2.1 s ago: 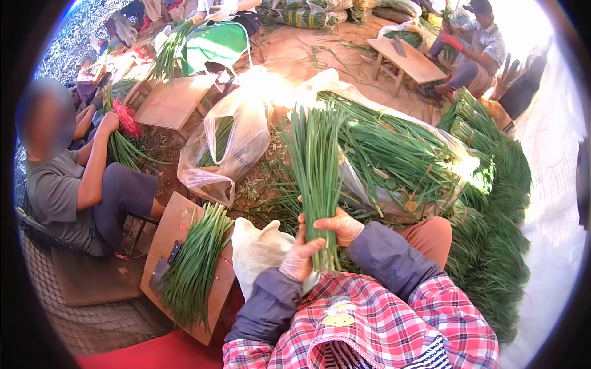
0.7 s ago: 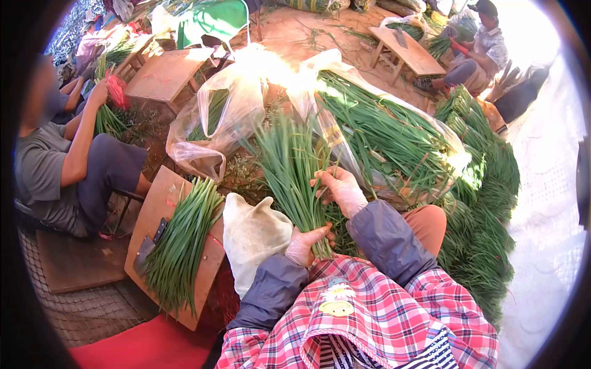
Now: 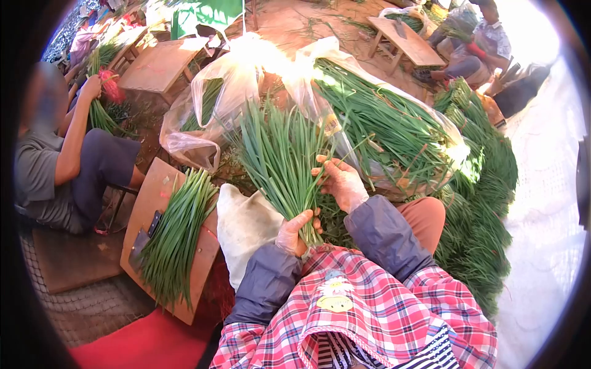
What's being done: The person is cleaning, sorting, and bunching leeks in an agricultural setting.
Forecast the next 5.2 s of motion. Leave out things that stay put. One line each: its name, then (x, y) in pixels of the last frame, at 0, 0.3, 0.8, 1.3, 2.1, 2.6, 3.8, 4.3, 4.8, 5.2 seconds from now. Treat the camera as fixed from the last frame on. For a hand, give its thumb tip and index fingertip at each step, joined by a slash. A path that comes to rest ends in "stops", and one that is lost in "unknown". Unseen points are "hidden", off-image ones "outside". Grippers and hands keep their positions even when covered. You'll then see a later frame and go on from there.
trimmed bunch of green leeks: (287, 175) (283, 179) (278, 160) (273, 172) (268, 169) (281, 171) (258, 166) (279, 166) (272, 170) (267, 159)
left hand: (305, 211)/(315, 208) (303, 208)/(310, 204) (313, 209)/(305, 195) (307, 209)/(307, 197) (300, 207)/(302, 197) (292, 209)/(306, 205) (293, 205)/(299, 200) (305, 209)/(308, 194) (305, 209)/(305, 195) (306, 211)/(310, 202)
right hand: (327, 161)/(320, 159) (331, 160)/(323, 158) (304, 186)/(306, 179) (304, 192)/(299, 182) (306, 187)/(302, 194) (305, 216)/(306, 213) (339, 193)/(332, 196) (327, 173)/(325, 174) (306, 193)/(303, 189) (345, 215)/(353, 200)

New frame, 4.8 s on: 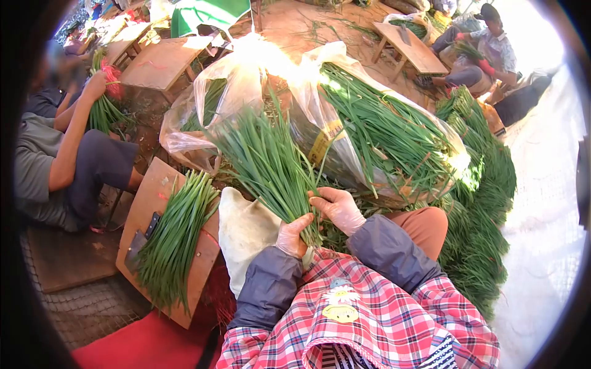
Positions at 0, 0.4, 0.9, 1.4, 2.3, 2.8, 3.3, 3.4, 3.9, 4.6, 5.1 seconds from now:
trimmed bunch of green leeks: (276, 175) (272, 164) (296, 160) (295, 170) (285, 166) (316, 134) (368, 103) (308, 126) (242, 147) (255, 151) (247, 155)
left hand: (310, 216)/(310, 202) (312, 218)/(315, 210) (321, 233)/(325, 217) (321, 230)/(322, 219) (317, 226)/(318, 214) (334, 215)/(314, 195) (322, 191)/(303, 155) (330, 168)/(315, 140) (233, 128)/(224, 112) (245, 140)/(233, 112) (254, 148)/(242, 128)
right hand: (311, 200)/(308, 196) (348, 222)/(356, 207) (336, 186)/(334, 164) (358, 160)/(357, 156) (355, 224)/(360, 205) (301, 188)/(305, 174) (366, 161)/(347, 137) (335, 193)/(325, 161) (370, 201)/(365, 199) (347, 186)/(349, 165) (327, 179)/(331, 173)

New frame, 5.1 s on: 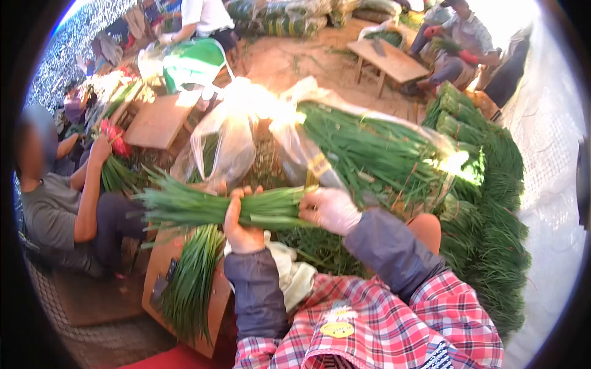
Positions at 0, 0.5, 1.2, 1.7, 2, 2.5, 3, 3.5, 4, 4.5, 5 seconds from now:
trimmed bunch of green leeks: (231, 207) (203, 214) (216, 217) (219, 220) (225, 223) (227, 171) (144, 215) (196, 278) (198, 276) (198, 276) hidden
left hand: (234, 201)/(225, 185) (191, 207)/(191, 199) (199, 217)/(193, 200) (227, 218)/(216, 202) (233, 215)/(226, 203) (200, 233)/(188, 215) (210, 294)/(198, 278) (204, 300)/(189, 289) (212, 272)/(180, 257) (209, 273)/(176, 256) (292, 218)/(288, 202)
right hand: (302, 215)/(306, 210) (339, 213)/(342, 209) (312, 188)/(312, 173) (283, 209)/(289, 212) (312, 228)/(309, 198) (230, 233)/(228, 209) (163, 236)/(142, 214) (195, 264)/(177, 264) (199, 245)/(181, 225) (258, 220)/(248, 198) (421, 177)/(427, 161)

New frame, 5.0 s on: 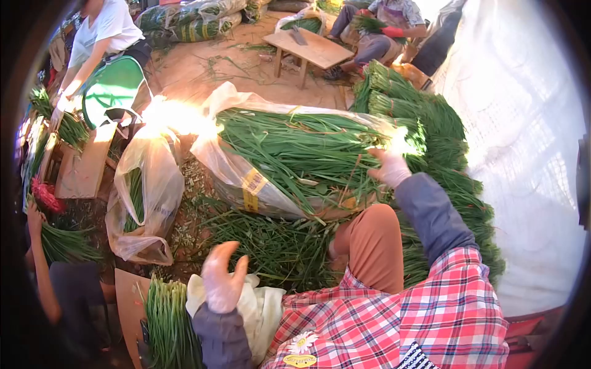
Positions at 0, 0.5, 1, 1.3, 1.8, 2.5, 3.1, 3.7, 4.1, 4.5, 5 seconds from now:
untrimmed bunch of green leeks: hidden hidden hidden (308, 127) (301, 131) (335, 132) (251, 198) (266, 234) (240, 212) (227, 67) (335, 110)
large clear plastic sack of leeks with yellow label: (297, 155) (303, 159) (296, 159) (291, 158) (291, 158) (308, 165) stops
left hand: (244, 260)/(234, 243) (299, 199)/(297, 202) (297, 210)/(298, 208) (299, 211)/(300, 210) (299, 210)/(301, 208) (320, 209)/(317, 206) (275, 206)/(275, 185) (251, 233)/(257, 211) (227, 219)/(241, 184) (325, 118)/(305, 83) (365, 151)/(348, 126)
right hand: (370, 172)/(373, 152) (314, 214)/(319, 206) (350, 160)/(344, 127) (353, 150)/(354, 113) (350, 151)/(348, 123) (351, 150)/(341, 144) (330, 234)/(314, 200) (300, 233)/(292, 228) (307, 208)/(298, 207) (348, 161)/(336, 62) (362, 104)/(335, 102)

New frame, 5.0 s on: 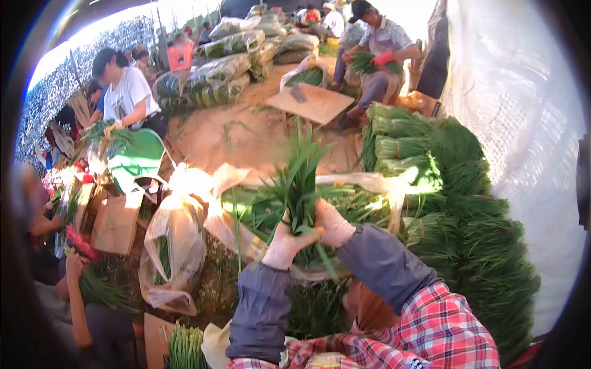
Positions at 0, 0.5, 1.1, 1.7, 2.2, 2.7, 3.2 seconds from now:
untrimmed bunch of green leeks: (300, 189) (327, 186) (218, 315) (250, 331) (244, 349) (242, 351) (229, 360)
left hand: (321, 230)/(309, 205) (299, 303)/(316, 290) (234, 332)/(238, 322) (285, 367)/(274, 353) outside outside outside
right hand: (313, 185)/(290, 187) (315, 182)/(318, 161) (282, 323)/(271, 311) (247, 332)/(240, 319) (261, 286)/(264, 285) (248, 338)/(238, 316) (292, 286)/(291, 274)

